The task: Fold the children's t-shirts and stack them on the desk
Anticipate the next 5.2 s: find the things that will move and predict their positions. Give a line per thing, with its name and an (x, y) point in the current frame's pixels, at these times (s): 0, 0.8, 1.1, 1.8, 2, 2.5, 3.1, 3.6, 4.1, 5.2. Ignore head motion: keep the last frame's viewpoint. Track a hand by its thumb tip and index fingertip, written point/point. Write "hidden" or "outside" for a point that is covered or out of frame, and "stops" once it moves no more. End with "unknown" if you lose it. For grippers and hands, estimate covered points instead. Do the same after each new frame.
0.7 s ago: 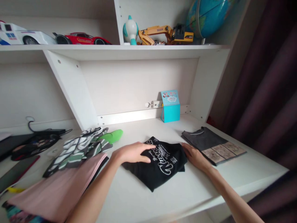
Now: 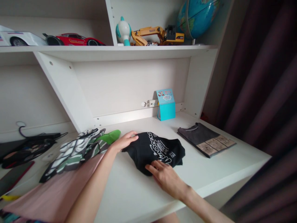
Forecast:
black t-shirt with white lettering: (154, 152) (156, 161) (162, 166) (145, 111) (148, 125) (158, 172) (163, 151) (148, 160) (155, 164) (159, 160)
left hand: (138, 136)/(140, 136) (141, 140)/(137, 145) (132, 152)/(132, 144) (93, 99)/(100, 89) (96, 133)/(103, 127) (123, 221)/(137, 196) (102, 101)/(103, 102) (135, 137)/(134, 130) (144, 154)/(143, 144) (114, 130)/(112, 127)
right hand: (154, 176)/(145, 171) (169, 148)/(165, 132) (193, 143)/(180, 136) (210, 85)/(199, 75) (219, 122)/(207, 116) (226, 194)/(216, 181) (198, 86)/(196, 89) (160, 137)/(157, 128) (170, 162)/(168, 149) (134, 187)/(128, 187)

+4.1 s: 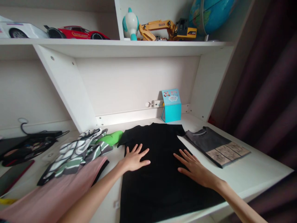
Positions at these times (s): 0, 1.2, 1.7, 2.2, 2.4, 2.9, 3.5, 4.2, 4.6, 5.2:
black t-shirt with white lettering: (160, 170) (166, 167) (170, 163) (171, 165) (170, 166) (164, 169) (164, 166) (170, 153) (173, 152) (168, 166)
left hand: (148, 159)/(147, 147) (117, 130)/(115, 128) (144, 122)/(143, 119) (144, 143)/(144, 138) (144, 147)/(140, 139) (146, 149)/(141, 139) (146, 149)/(141, 139) (146, 150)/(141, 139) (146, 149)/(141, 139) (148, 151)/(143, 138)
right hand: (178, 170)/(175, 155) (139, 201)/(132, 200) (169, 200)/(166, 203) unknown

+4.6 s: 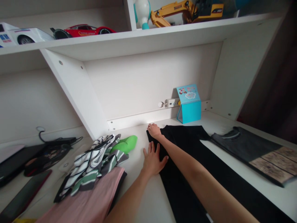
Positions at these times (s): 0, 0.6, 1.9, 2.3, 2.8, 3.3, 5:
black t-shirt with white lettering: (200, 160) (195, 177) (188, 187) (194, 190) (188, 181) (185, 175) (182, 168)
left hand: (167, 157)/(158, 144) (171, 160)/(161, 143) (170, 159)/(165, 146) (169, 158)/(165, 146) (163, 133)/(163, 133) (169, 130)/(166, 130) (172, 122)/(170, 120)
right hand: (147, 130)/(149, 127) (195, 133)/(197, 130) (161, 138)/(162, 133) (224, 199)/(227, 193) (231, 213)/(229, 208) (232, 213)/(221, 199) (228, 211)/(221, 197)

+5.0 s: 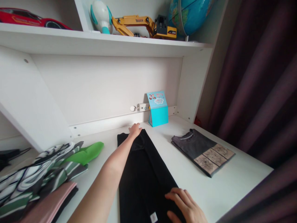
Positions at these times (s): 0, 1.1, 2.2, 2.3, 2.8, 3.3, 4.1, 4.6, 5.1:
black t-shirt with white lettering: (144, 173) (144, 192) outside (152, 214) (145, 177) (140, 153) (150, 190) (150, 208) (146, 200)
left hand: (141, 128)/(141, 126) (138, 148)/(139, 143) outside (123, 196)/(130, 187) (123, 155)/(121, 155) (119, 138)/(119, 130) (137, 198)/(140, 183) (135, 170)/(139, 158) (132, 168)/(131, 155)
right hand: (169, 211)/(166, 199) (171, 213)/(167, 202) (193, 201)/(179, 193) (173, 169)/(166, 166) (151, 144)/(152, 143) (157, 129)/(156, 125) (171, 184)/(166, 183) outside (156, 197)/(157, 175)

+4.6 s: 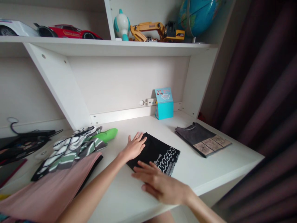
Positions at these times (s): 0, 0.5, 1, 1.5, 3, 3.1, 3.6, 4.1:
black t-shirt with white lettering: (157, 156) (154, 158) (153, 158) (184, 144) (208, 141) stops
white t-shirt with black stripes: (69, 146) (69, 146) (69, 146) (69, 146) (74, 145) (74, 139) (144, 123) (161, 129)
left hand: (144, 146)/(147, 139) (142, 145)/(141, 138) (138, 153)/(138, 145) (169, 144)/(166, 129) (76, 136)/(76, 137) (72, 126)/(73, 128) (148, 102)/(147, 105) (130, 121)/(134, 114)
right hand: (145, 187)/(134, 172) (160, 164)/(161, 151) (167, 149)/(168, 146) (197, 135)/(195, 130) (187, 133)/(186, 128) (186, 132)/(185, 128) (160, 126)/(159, 120) (180, 111)/(177, 110)

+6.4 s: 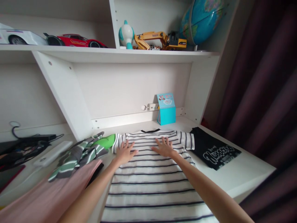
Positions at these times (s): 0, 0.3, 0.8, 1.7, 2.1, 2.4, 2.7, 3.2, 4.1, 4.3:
white t-shirt with black stripes: (153, 173) (153, 173) (152, 169) (152, 169) (153, 169) (155, 170) (162, 169) (166, 168) (162, 164) (165, 171)
left hand: (138, 150)/(134, 142) (132, 145)/(130, 142) (116, 138)/(116, 138) (112, 135)/(110, 135) unknown
right hand: (152, 147)/(157, 139) (156, 141)/(158, 134) (163, 144)/(166, 138) (137, 158)/(137, 150) outside/(102, 220) outside (151, 202)/(142, 202) (158, 208)/(153, 211) (163, 182)/(158, 176) (182, 133)/(183, 136)

